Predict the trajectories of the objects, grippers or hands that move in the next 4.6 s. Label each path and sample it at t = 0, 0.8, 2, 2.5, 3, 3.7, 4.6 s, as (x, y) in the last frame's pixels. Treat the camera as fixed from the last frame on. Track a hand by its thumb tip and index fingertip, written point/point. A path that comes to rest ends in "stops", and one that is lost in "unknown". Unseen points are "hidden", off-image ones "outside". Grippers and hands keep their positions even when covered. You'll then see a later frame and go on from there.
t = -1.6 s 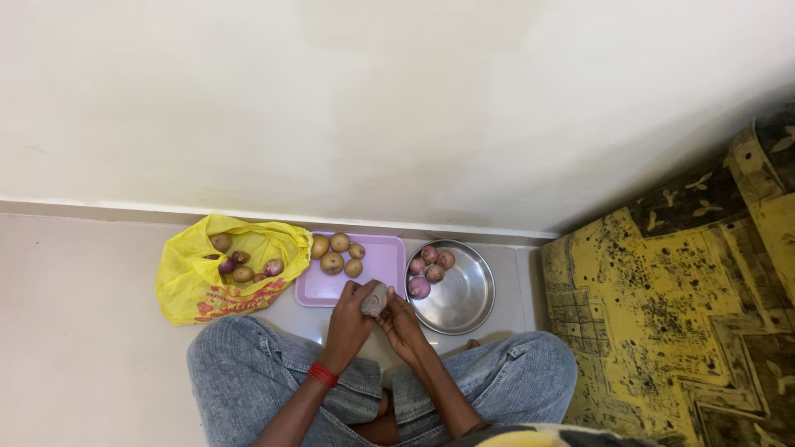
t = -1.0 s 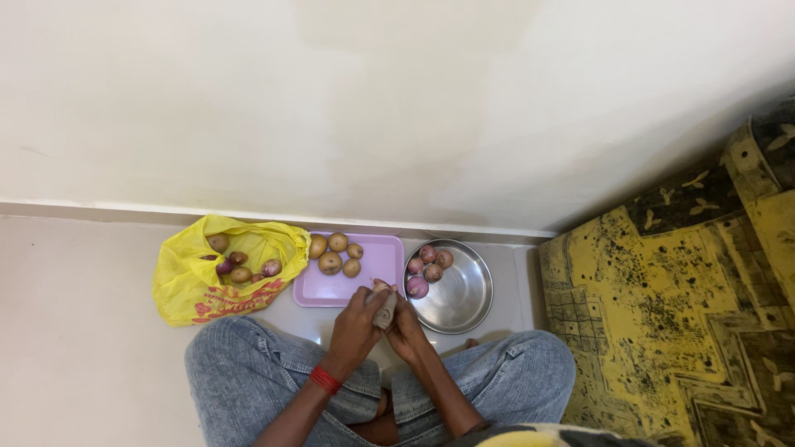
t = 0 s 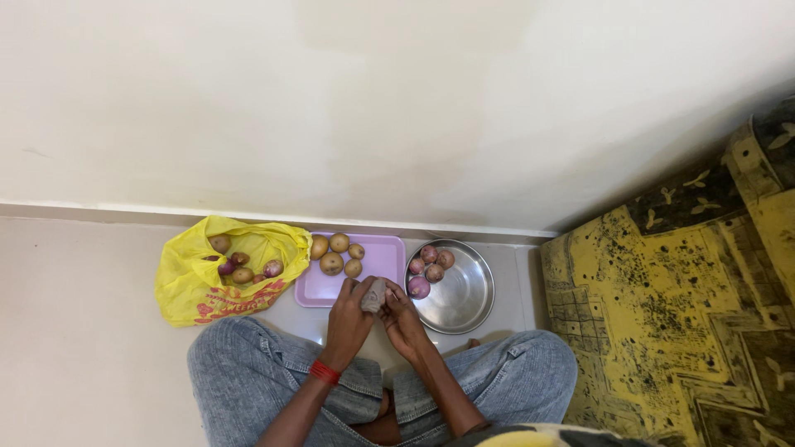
small grey cloth: (373, 297) (377, 300) (381, 306) (383, 311) (386, 315) (375, 300) (370, 298)
left hand: (366, 310)/(372, 275) (369, 314)/(377, 280) (372, 317)/(383, 287) (373, 322)/(386, 289) (373, 326)/(387, 295) (365, 315)/(373, 279) (362, 312)/(368, 278)

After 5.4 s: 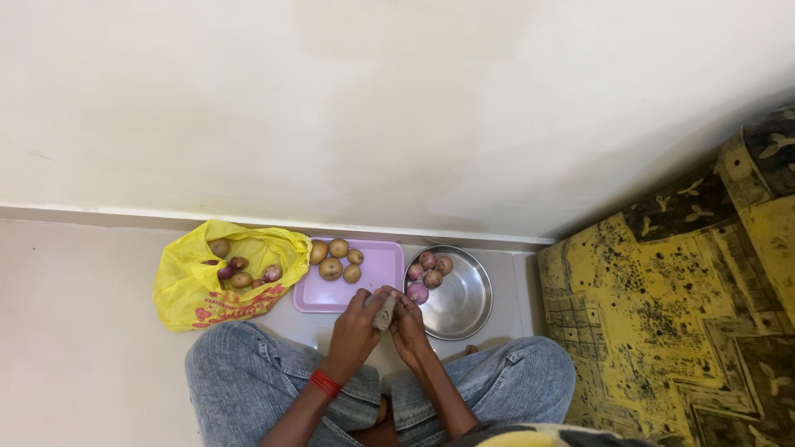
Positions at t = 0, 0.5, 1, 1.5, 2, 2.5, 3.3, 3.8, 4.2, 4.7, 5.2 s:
small grey cloth: (384, 313) (373, 303) (374, 301) (365, 299) (373, 304) (380, 314) (378, 312) (382, 313) (366, 301) (364, 290) (366, 294)
left hand: (372, 325)/(383, 292) (369, 315)/(373, 282) (371, 308)/(375, 280) (363, 310)/(368, 281) (365, 318)/(374, 283) (371, 326)/(382, 292) (371, 320)/(382, 288) (372, 325)/(387, 290) (365, 310)/(366, 283) (362, 301)/(361, 270) (359, 305)/(368, 273)

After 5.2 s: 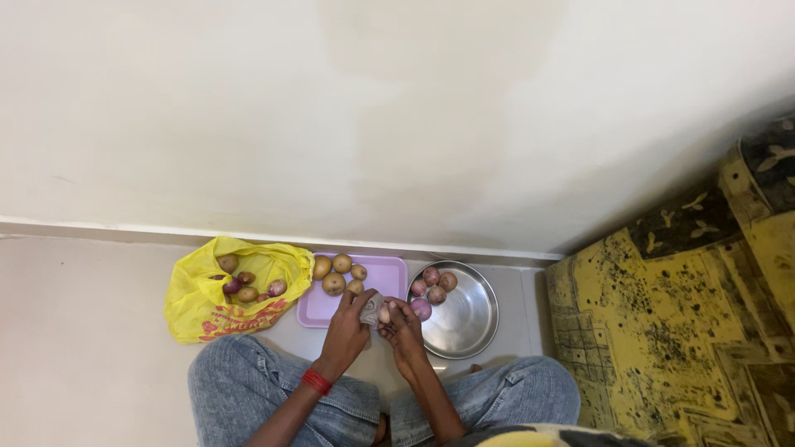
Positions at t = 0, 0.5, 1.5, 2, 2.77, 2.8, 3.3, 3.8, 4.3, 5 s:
small grey cloth: (370, 310) (380, 318) (390, 331) (390, 330) (384, 323) (386, 328) (391, 332) (385, 322) (393, 329) (380, 318)
left hand: (363, 321)/(373, 289) (370, 335)/(381, 299) (378, 341)/(394, 307) (378, 341)/(394, 309) (374, 336)/(386, 303) (376, 338)/(388, 306) (377, 344)/(393, 311) (377, 336)/(388, 303) (382, 344)/(397, 308) (371, 331)/(382, 297)

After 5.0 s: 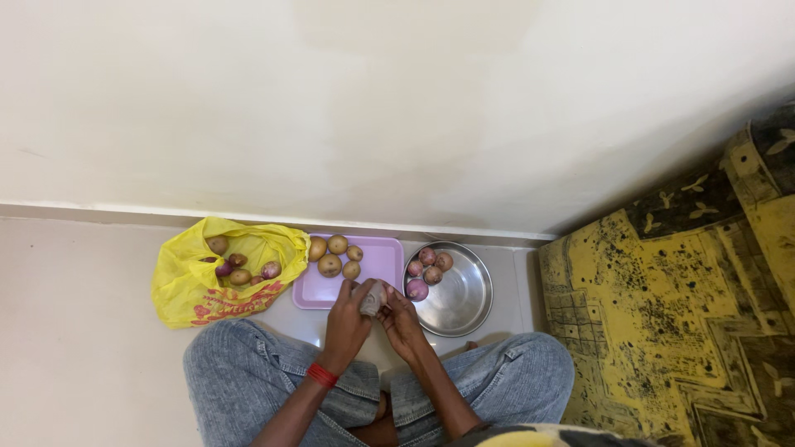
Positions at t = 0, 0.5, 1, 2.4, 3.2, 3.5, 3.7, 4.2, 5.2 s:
small grey cloth: (373, 299) (383, 311) (385, 316) (380, 303) (376, 300) (367, 294) (384, 310) (385, 311) (373, 296)
left hand: (364, 313)/(374, 278) (369, 325)/(383, 290) (374, 325)/(389, 292) (371, 320)/(380, 284) (371, 314)/(377, 279) (359, 309)/(367, 275) (374, 321)/(386, 288) (373, 321)/(388, 288) (369, 310)/(372, 277)

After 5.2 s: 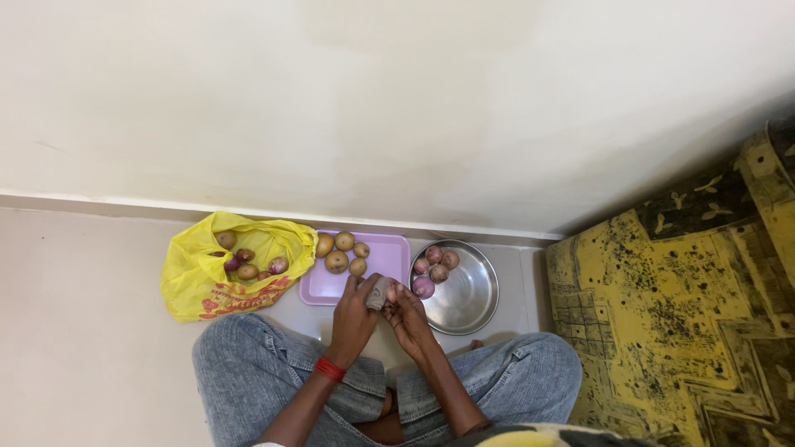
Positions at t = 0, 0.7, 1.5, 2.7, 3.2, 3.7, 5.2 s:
small grey cloth: (378, 293) (387, 302) (389, 305) (388, 310) (393, 311) (391, 312) (370, 298)
left hand: (373, 307)/(377, 274) (379, 316)/(390, 281) (378, 318)/(390, 285) (379, 320)/(390, 286) (382, 325)/(395, 289) (378, 324)/(393, 289) (365, 311)/(371, 277)

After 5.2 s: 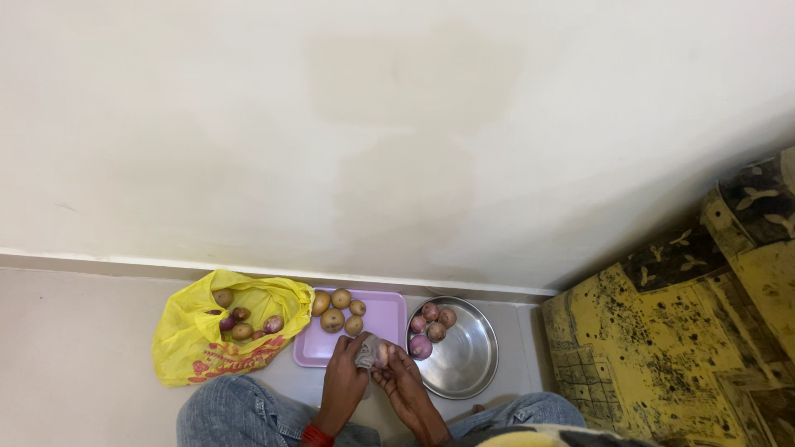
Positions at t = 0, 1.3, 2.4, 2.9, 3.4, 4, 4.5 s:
small pale pink onion: (381, 355) (385, 355) (380, 340) (381, 339) (382, 342) stops
right hand: (394, 349)/(380, 347) (390, 354)/(382, 341) (385, 352)/(380, 332) stops

